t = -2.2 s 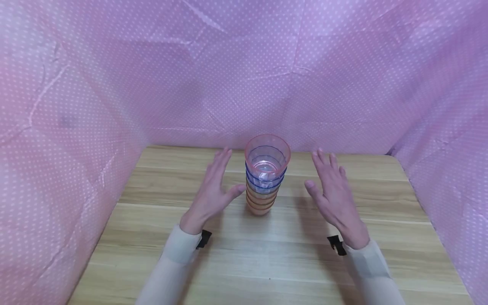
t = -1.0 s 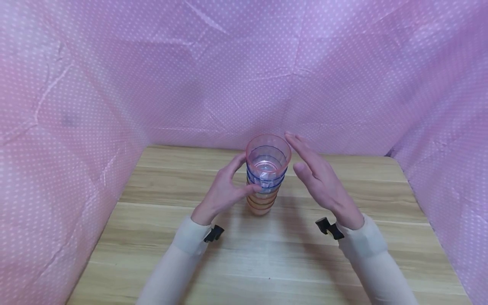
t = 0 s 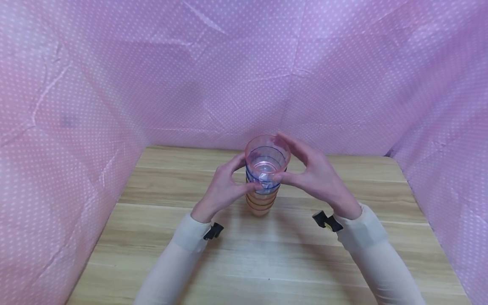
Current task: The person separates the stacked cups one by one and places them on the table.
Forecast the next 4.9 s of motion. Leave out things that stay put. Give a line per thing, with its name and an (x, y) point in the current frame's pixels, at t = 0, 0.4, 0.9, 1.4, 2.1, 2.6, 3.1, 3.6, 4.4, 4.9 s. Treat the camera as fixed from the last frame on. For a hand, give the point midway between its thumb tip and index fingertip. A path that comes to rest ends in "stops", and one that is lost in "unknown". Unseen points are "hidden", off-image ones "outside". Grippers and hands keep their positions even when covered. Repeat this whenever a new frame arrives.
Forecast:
translucent pink cup: (267, 157) (267, 157) (268, 156) (274, 148) (302, 144) (321, 153) (327, 162) (325, 172) (312, 186) (309, 188)
right hand: (273, 157) (271, 156) (272, 155) (278, 146) (309, 141) (331, 153) (337, 164) (333, 173) (318, 187) (315, 187)

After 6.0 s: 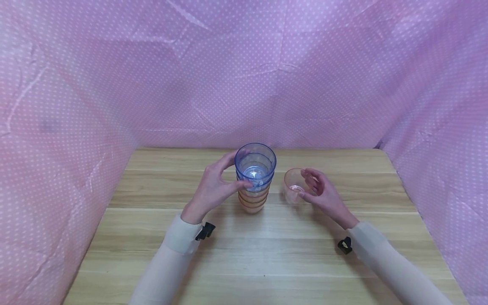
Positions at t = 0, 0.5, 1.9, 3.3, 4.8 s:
translucent pink cup: (297, 186) (298, 188) (293, 201) stops
right hand: (303, 183) (305, 185) (318, 173) (259, 164) (255, 164)

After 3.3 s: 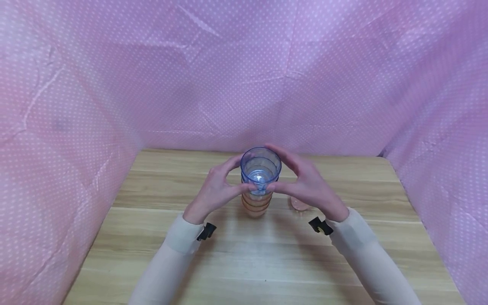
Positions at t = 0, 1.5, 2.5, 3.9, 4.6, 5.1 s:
translucent blue cup: (261, 169) (261, 168) (261, 168) (264, 167) (275, 160) (287, 159)
right hand: (265, 167) (261, 167) (263, 166) (268, 165) (278, 160) (290, 159)

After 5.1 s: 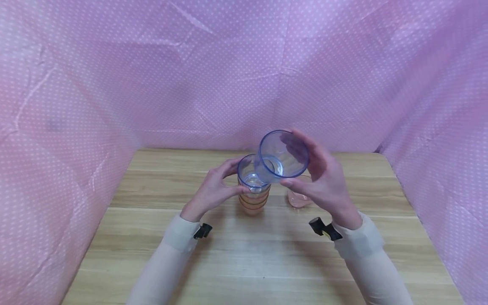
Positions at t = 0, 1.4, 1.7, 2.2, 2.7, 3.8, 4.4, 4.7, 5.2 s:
translucent blue cup: (281, 157) (314, 170) (322, 173) (331, 176) (338, 178) (341, 182) (336, 187) (334, 189) (333, 191)
right hand: (285, 156) (321, 171) (330, 174) (339, 178) (345, 180) (347, 181) (340, 185) (338, 186) (337, 188)

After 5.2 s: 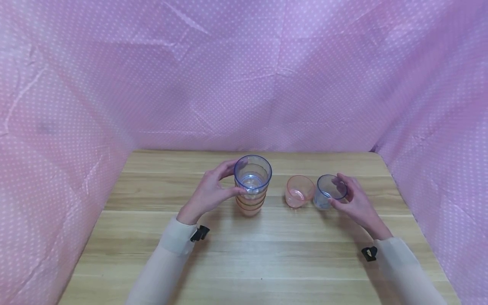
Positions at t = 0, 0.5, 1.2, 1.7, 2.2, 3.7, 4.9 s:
right hand: (334, 188) (333, 190) (336, 191) (344, 180) (329, 177) (260, 174) (256, 175)

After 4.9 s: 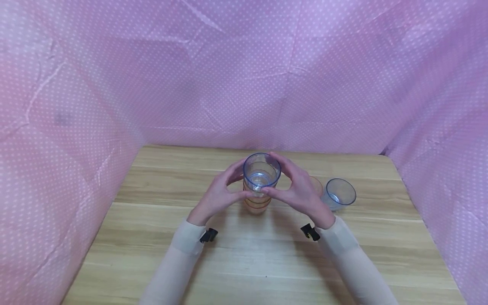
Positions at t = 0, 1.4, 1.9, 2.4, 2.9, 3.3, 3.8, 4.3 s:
translucent blue cup: (262, 173) (261, 172) (261, 172) (263, 170) (267, 168) (272, 166) (278, 167) (289, 167)
right hand: (265, 173) (263, 172) (262, 171) (265, 170) (270, 168) (275, 167) (280, 167) (291, 167)

